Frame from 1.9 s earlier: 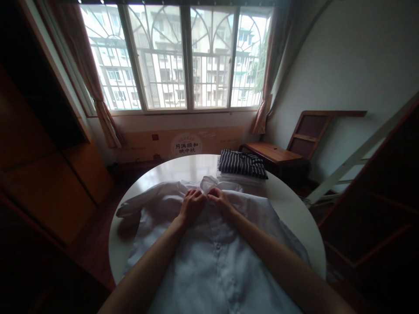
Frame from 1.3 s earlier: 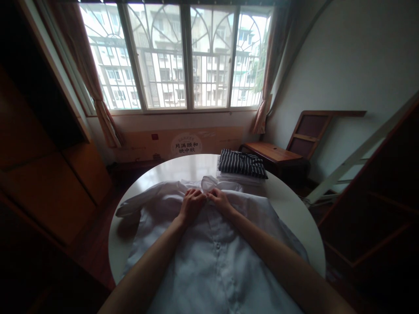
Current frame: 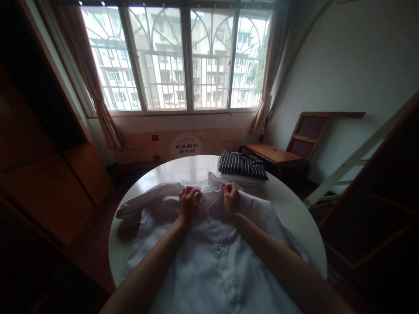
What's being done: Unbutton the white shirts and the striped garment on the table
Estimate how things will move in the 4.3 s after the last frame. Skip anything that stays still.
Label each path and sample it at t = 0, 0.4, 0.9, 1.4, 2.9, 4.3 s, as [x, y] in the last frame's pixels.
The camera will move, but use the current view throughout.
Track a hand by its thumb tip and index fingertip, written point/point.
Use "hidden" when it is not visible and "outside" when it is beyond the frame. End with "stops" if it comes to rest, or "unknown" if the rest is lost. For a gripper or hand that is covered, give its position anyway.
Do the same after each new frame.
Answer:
left hand: [199, 194]/[200, 192] [206, 208]/[213, 205] [209, 211]/[209, 213] [206, 209]/[205, 206] [210, 206]/[210, 206] [208, 209]/[209, 209]
right hand: [224, 184]/[225, 188] [226, 182]/[227, 186] [219, 183]/[224, 187] [211, 210]/[209, 209] [211, 204]/[211, 204] [211, 206]/[213, 207]

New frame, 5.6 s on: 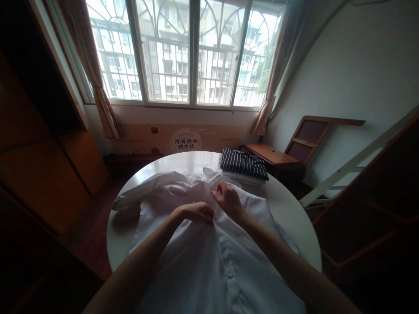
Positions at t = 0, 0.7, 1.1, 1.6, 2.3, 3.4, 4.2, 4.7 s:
white button-up shirt: [209, 235] [201, 221] stops
left hand: [212, 223]/[213, 224] [208, 198]/[209, 199] [209, 200]/[213, 200] [214, 200]/[213, 201] [214, 201]/[211, 202] [215, 202]/[213, 201] [208, 194]/[208, 194] [214, 208]/[222, 206]
right hand: [214, 191]/[216, 192] [213, 199]/[209, 199] [212, 198]/[212, 202] [213, 196]/[214, 199] [212, 198]/[214, 199] [212, 196]/[216, 198] [215, 194]/[218, 196] [232, 181]/[234, 186]

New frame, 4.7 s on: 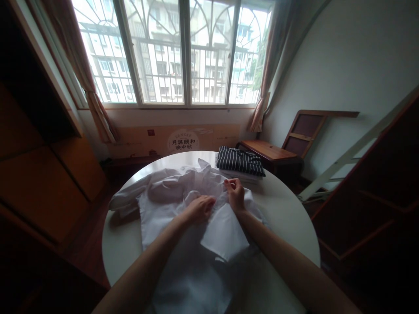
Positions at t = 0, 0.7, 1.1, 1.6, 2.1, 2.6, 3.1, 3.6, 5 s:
left hand: [209, 208]/[217, 206] [210, 203]/[208, 206] [206, 200]/[202, 203] [207, 199]/[201, 205] [208, 205]/[205, 204] [208, 204]/[209, 204] stops
right hand: [226, 180]/[228, 185] [210, 192]/[215, 193] [207, 202]/[205, 198] [206, 200]/[212, 209] [206, 203]/[207, 205] [208, 203]/[209, 205] [206, 201]/[208, 202] [207, 201]/[207, 203] [210, 201]/[211, 202]

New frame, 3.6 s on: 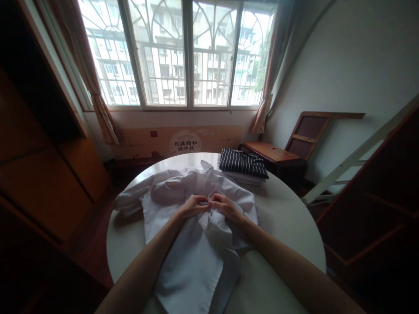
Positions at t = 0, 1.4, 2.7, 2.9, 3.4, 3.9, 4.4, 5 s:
white button-up shirt: [198, 223] [199, 223] [200, 222] [200, 223] [200, 221] [197, 218] [199, 200] [201, 215]
left hand: [211, 207]/[212, 206] [212, 207]/[212, 207] [206, 199]/[206, 199] [206, 199]/[206, 199] [198, 190]/[199, 195] [182, 192]/[182, 191] unknown
right hand: [210, 203]/[210, 204] [214, 202]/[214, 203] [214, 202]/[213, 202] [209, 208]/[209, 207] [246, 182]/[248, 177] [224, 198]/[222, 196] [257, 176]/[259, 174] [221, 195]/[222, 185]

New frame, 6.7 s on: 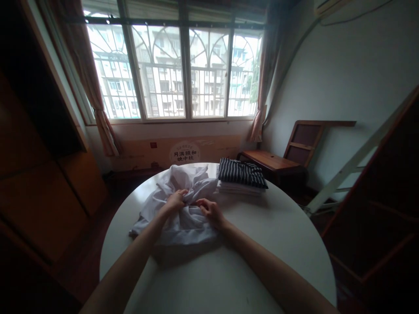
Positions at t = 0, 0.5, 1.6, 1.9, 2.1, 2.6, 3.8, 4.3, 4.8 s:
white button-up shirt: [180, 204] [153, 200] stops
black striped garment: [242, 173] [242, 173] [267, 179] [229, 178] [191, 221] [195, 251] stops
left hand: [186, 204]/[188, 193] [167, 194]/[167, 190] [172, 198]/[171, 188] [172, 197]/[171, 188] [172, 197]/[172, 188] [193, 201]/[192, 205] [204, 216]/[205, 211] [206, 216]/[208, 213] [204, 216]/[209, 216]
right hand: [201, 207]/[196, 203] [217, 188]/[214, 181] [276, 183]/[270, 172] [233, 190]/[230, 196] [214, 215]/[218, 221] [207, 231]/[205, 227] [204, 215]/[207, 215] [210, 213]/[211, 216] [208, 216]/[209, 217]

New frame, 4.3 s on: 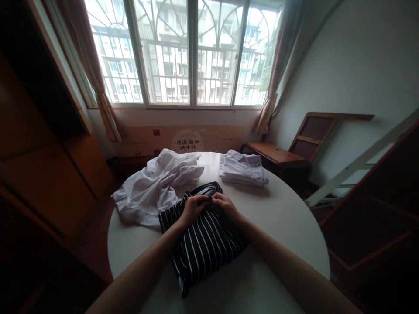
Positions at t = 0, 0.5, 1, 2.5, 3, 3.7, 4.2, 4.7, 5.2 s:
black striped garment: [203, 236] [202, 237] [204, 238] [204, 238] [204, 224] stops
left hand: [209, 203]/[211, 200] [207, 203]/[211, 204] [209, 202]/[213, 203] [212, 205]/[212, 204] [199, 197]/[205, 194] [218, 204]/[213, 211] [215, 203]/[214, 205] [214, 204]/[217, 204] [214, 205]/[217, 208]
right hand: [213, 200]/[213, 203] [210, 203]/[212, 204] [212, 201]/[211, 202] [213, 200]/[214, 202] [230, 186]/[232, 190] [211, 207]/[218, 202] [215, 202]/[216, 204] stops

